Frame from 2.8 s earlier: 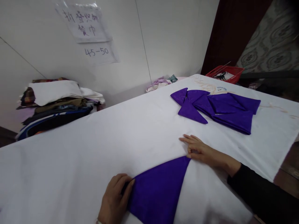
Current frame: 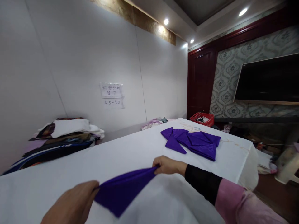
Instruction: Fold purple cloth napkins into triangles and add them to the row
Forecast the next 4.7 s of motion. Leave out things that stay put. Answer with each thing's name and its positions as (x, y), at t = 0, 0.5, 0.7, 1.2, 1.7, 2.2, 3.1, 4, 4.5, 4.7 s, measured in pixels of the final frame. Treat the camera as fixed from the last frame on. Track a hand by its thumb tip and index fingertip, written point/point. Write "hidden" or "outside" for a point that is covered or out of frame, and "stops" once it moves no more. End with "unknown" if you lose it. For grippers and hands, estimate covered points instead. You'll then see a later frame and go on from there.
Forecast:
purple cloth napkin: (124, 189) (137, 190) (137, 192) (137, 189) (135, 192) (136, 195) (135, 197) (139, 190) stops
left hand: (95, 188)/(97, 180) outside outside (129, 210)/(130, 202) (127, 213)/(132, 208) (125, 221)/(130, 216) outside (134, 203)/(136, 192) (136, 208)/(140, 199) (136, 208)/(140, 202)
right hand: (156, 174)/(154, 172) (170, 183)/(162, 186) (171, 185)/(163, 184) (161, 186)/(156, 184) (160, 190)/(156, 192) (161, 194)/(158, 199) (162, 194)/(159, 199) (164, 164)/(162, 164) (172, 180)/(169, 183) (173, 179)/(171, 182)

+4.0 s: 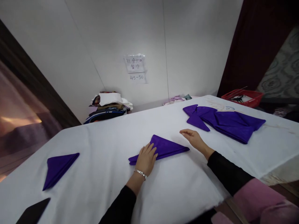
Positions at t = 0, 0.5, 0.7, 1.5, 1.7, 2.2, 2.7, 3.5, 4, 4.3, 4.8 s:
purple cloth napkin: (160, 148) (158, 148) (159, 148) (153, 149) (154, 149) (153, 148) (153, 149) (158, 150) (157, 150) (159, 151) (168, 165)
left hand: (156, 155)/(157, 149) (157, 158)/(160, 154) (157, 158)/(160, 155) (158, 160)/(161, 156) (158, 161)/(161, 157) (158, 161)/(161, 157) (158, 161)/(161, 157) (141, 166)/(149, 158) (137, 164)/(144, 158) (140, 170)/(146, 164) (166, 196)/(169, 190)
right hand: (183, 134)/(180, 134) (188, 148)/(186, 149) (189, 147)/(188, 149) (157, 154)/(154, 142) (158, 152)/(156, 142) (155, 149)/(154, 140) (159, 154)/(157, 143) unknown

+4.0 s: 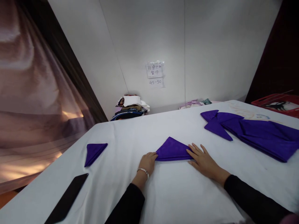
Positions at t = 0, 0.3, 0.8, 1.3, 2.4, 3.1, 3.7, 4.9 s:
purple cloth napkin: (172, 151) (174, 152) (182, 166) (189, 170) (188, 168) (190, 170) (190, 171) (188, 172)
left hand: (152, 160)/(159, 156) (155, 166)/(161, 162) (179, 194)/(183, 189) (180, 162)/(184, 166) (188, 154)/(188, 153) (190, 154)/(193, 151) (191, 156)/(192, 159) (188, 158)/(188, 165)
right hand: (189, 162)/(185, 151) (176, 170)/(169, 157) (183, 194)/(180, 194) (193, 178)/(188, 175) (193, 155)/(193, 154) (194, 153)/(196, 157) (193, 154)/(191, 152) (196, 162)/(196, 161)

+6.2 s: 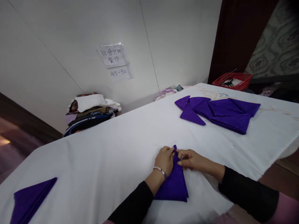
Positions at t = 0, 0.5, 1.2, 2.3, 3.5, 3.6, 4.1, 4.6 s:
purple cloth napkin: (174, 183) (175, 179) (172, 173) (171, 174) (175, 175) (174, 174) (173, 173) (164, 167)
left hand: (172, 153)/(176, 150) (174, 155)/(177, 156) (173, 155)/(173, 148) (177, 175)/(177, 162) (153, 185)/(152, 176) (153, 185)/(153, 176) (175, 193)/(178, 174) (162, 162)/(163, 160)
right hand: (178, 164)/(182, 162) (179, 160)/(183, 160) (176, 149)/(178, 152) (177, 148)/(172, 149) (182, 152)/(172, 150) (182, 152)/(172, 150) (183, 155)/(172, 150) (179, 163)/(174, 161)

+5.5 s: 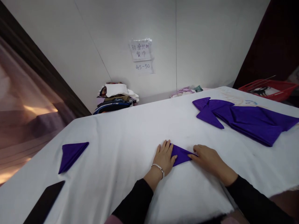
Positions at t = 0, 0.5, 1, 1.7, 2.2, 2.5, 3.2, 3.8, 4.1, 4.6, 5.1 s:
purple cloth napkin: (176, 156) (174, 158) (168, 158) (168, 159) (168, 159) (173, 157) (172, 152) (173, 152) (173, 153) (171, 155) (175, 156)
left hand: (176, 156)/(174, 144) (175, 156)/(174, 145) (158, 164)/(157, 154) (153, 173)/(156, 168) (149, 172)/(155, 167) (167, 163)/(177, 151) (178, 161)/(175, 147) (173, 161)/(175, 149) (173, 163)/(177, 149) (182, 165)/(177, 148) (179, 155)/(172, 142)
right hand: (189, 154)/(192, 153) (176, 173)/(172, 150) (178, 173)/(173, 152) (179, 173)/(174, 153) unknown

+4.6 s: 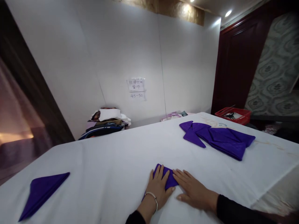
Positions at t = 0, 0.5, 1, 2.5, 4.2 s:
purple cloth napkin: (164, 178) (167, 179) (164, 179) (159, 184) (167, 182)
left hand: (174, 188)/(169, 170) (171, 177)/(164, 164) (165, 182)/(155, 168) (174, 192)/(167, 169) (170, 186)/(162, 169)

